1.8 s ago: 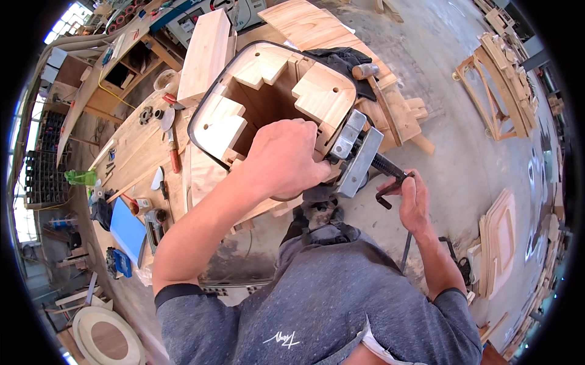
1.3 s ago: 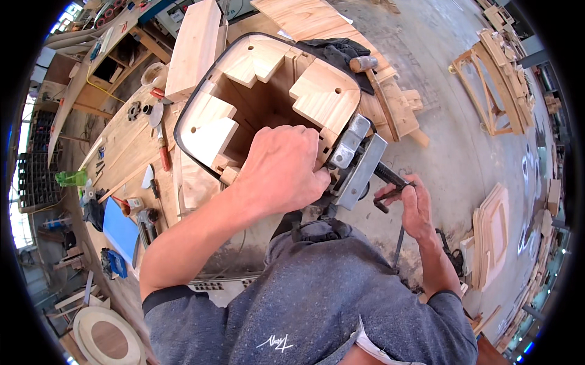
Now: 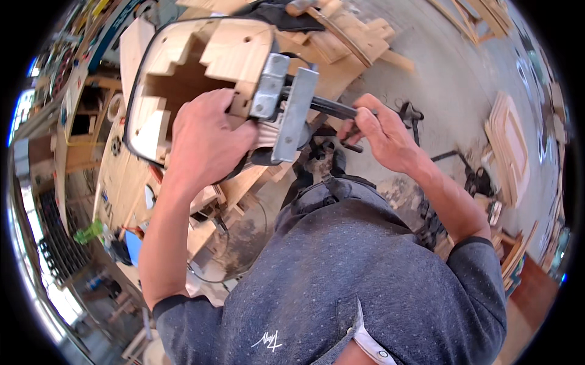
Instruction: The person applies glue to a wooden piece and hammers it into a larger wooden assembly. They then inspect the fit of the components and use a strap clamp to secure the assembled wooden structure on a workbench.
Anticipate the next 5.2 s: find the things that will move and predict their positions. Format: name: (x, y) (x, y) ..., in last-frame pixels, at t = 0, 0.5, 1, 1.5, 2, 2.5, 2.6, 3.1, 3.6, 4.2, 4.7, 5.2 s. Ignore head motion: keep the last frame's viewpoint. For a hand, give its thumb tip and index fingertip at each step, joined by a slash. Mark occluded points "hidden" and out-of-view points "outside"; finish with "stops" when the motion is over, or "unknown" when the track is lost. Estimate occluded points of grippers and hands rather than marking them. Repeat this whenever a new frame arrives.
hollow fluted wooden assembly: (206, 96) (231, 93) (224, 103) (229, 100) (236, 93) (234, 92) (233, 89) (204, 108) (204, 94) (205, 100) (178, 98) (184, 95)
black strap clamp with metal screw crank: (295, 111) (248, 129) (224, 158) (218, 177) (238, 164) (237, 163) (231, 160) (299, 155) (303, 125) (303, 123) (246, 148) (253, 86)
left hand: (250, 121)/(230, 118) (234, 132)/(226, 119) (171, 134)/(182, 131) (219, 126)/(228, 127) (208, 130)/(215, 131) (208, 128)/(212, 130) (210, 126)/(214, 128) (211, 130)/(210, 133) (148, 93)/(133, 90) (156, 86)/(148, 91) (180, 183)/(167, 142) (180, 171)/(174, 153)
right hand: (359, 108)/(351, 120) (349, 120)/(336, 118) (270, 138)/(277, 126) (258, 143)/(279, 124) (271, 109)/(284, 80) (273, 106)/(282, 80) (271, 106)/(281, 80) (304, 68)/(292, 63) (213, 26)/outside (191, 61)/(173, 26) (189, 152)/(174, 106) (207, 174)/(200, 139)

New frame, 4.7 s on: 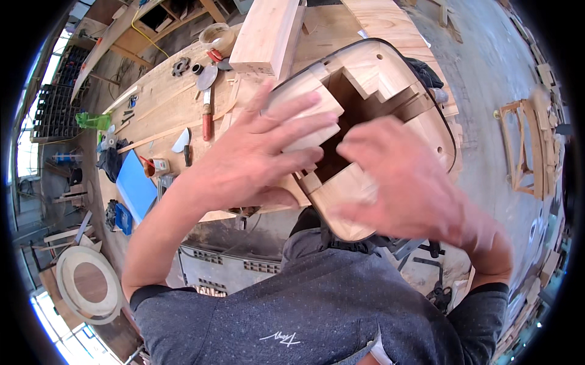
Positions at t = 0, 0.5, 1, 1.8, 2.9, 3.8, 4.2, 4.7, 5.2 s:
hollow fluted wooden assembly: (361, 137) (363, 132) (359, 135) (334, 140) (345, 121) (344, 122) stops
black strap clamp with metal screw crank: (402, 245) (435, 206) (446, 200) (403, 224) (401, 217) (399, 213) (401, 216) (396, 212) (401, 215)
left hand: (286, 201)/(310, 159) (288, 185)/(303, 170) (294, 189)/(310, 170) (401, 91)/(419, 86) (382, 217)/(378, 182) (388, 212)/(382, 182) (399, 203)/(447, 197) (401, 203)/(441, 195) (402, 202)/(441, 196)
right hand: (346, 201)/(353, 141) (331, 220)/(346, 185) (350, 231)/(365, 169) (416, 254)/(438, 230) (424, 245)/(409, 238) (421, 246)/(407, 247) (426, 250)/(404, 259) (388, 284)/(402, 281) (393, 288)/(406, 282)

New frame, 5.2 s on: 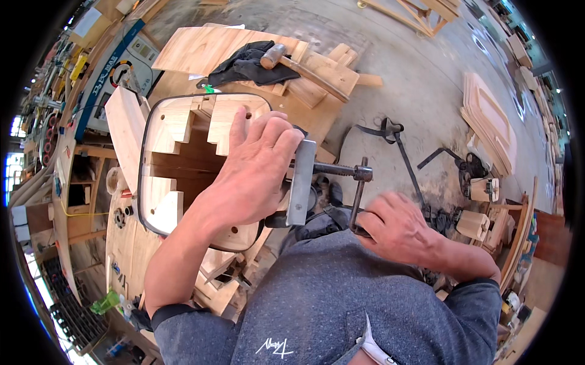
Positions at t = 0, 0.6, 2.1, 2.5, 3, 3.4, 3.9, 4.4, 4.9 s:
black strap clamp with metal screw crank: (303, 181) (307, 180) (318, 174) (330, 167) (360, 154) (330, 145) (313, 153) (330, 147) (323, 149)
left hand: (280, 176)/(299, 138) (276, 174)/(299, 138) (293, 172)/(300, 138) (277, 198)/(281, 146) (278, 217)/(268, 182) (352, 251)/(337, 235) (357, 221)/(358, 133) (365, 228)/(386, 139) (387, 191)/(381, 130)
right hand: (364, 236)/(368, 221) (353, 208)/(362, 192) (367, 170)/(362, 171) (373, 163)/(362, 163) (388, 150)/(377, 161) (370, 164)/(361, 157) (372, 215)/(361, 162) (381, 201)/(362, 180) (382, 214)/(364, 190)

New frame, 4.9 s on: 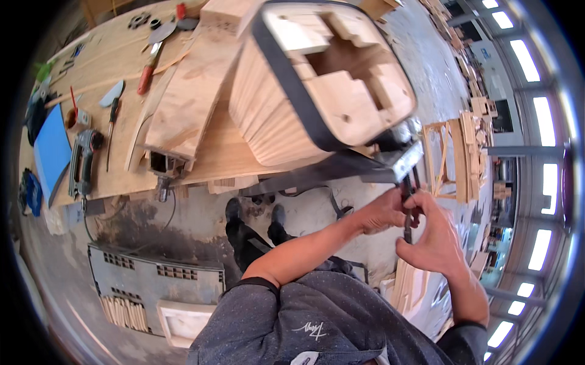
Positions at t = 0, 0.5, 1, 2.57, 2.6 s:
black strap clamp with metal screw crank: (402, 162) (392, 158) (388, 156) (370, 154) (370, 153)
left hand: (412, 226)/(426, 192) (423, 202)/(416, 192) (406, 193)/(413, 190) (393, 190)/(393, 209) (395, 189)/(393, 209)
right hand: (404, 237)/(412, 209) (424, 229)/(420, 199) (419, 204)/(422, 194) (398, 172)/(387, 172) (397, 170)/(386, 171)

